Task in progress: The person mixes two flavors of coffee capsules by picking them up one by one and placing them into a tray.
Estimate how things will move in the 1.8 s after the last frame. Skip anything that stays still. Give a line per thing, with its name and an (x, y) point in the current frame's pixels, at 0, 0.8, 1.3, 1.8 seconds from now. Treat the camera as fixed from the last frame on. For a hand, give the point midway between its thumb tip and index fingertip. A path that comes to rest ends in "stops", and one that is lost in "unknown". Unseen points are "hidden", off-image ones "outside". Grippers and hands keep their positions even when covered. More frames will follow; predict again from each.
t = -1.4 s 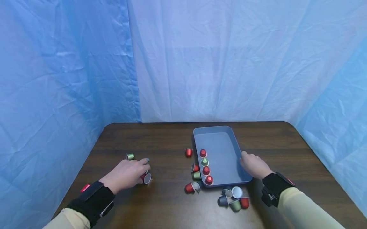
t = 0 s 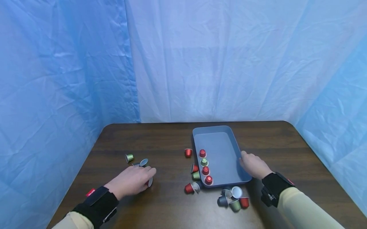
red coffee capsule: (150, 182) (155, 167) (163, 151) (170, 141)
left hand: (149, 182) (154, 171) (161, 155) (169, 145)

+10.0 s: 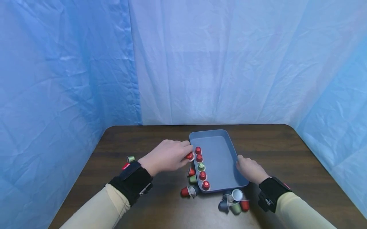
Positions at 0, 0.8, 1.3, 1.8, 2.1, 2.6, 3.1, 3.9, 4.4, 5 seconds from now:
red coffee capsule: (190, 156) (212, 171) (214, 177) (214, 181) stops
left hand: (188, 159) (209, 173) (212, 178) (210, 181) (210, 183) (211, 185) (210, 184) (194, 172) (179, 166) (161, 159)

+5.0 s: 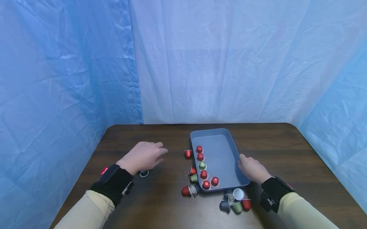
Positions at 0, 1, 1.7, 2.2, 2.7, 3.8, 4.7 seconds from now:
left hand: (162, 158) (137, 154) (132, 160) (129, 162) (133, 161) (141, 163) (135, 160)

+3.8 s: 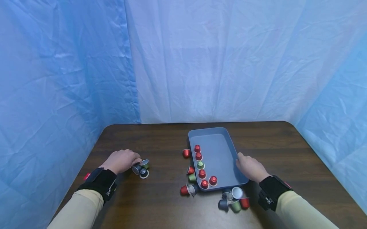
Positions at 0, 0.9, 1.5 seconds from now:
green coffee capsule: hidden (133, 160) (143, 144)
left hand: (139, 163) (133, 160) (144, 147)

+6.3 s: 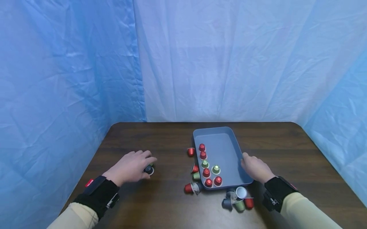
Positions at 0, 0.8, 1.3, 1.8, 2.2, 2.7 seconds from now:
dark blue coffee capsule: (149, 170) (150, 172) (150, 174) (154, 171) (172, 160) (197, 155)
left hand: (152, 169) (151, 171) (149, 175) (154, 171) (171, 163) (196, 157)

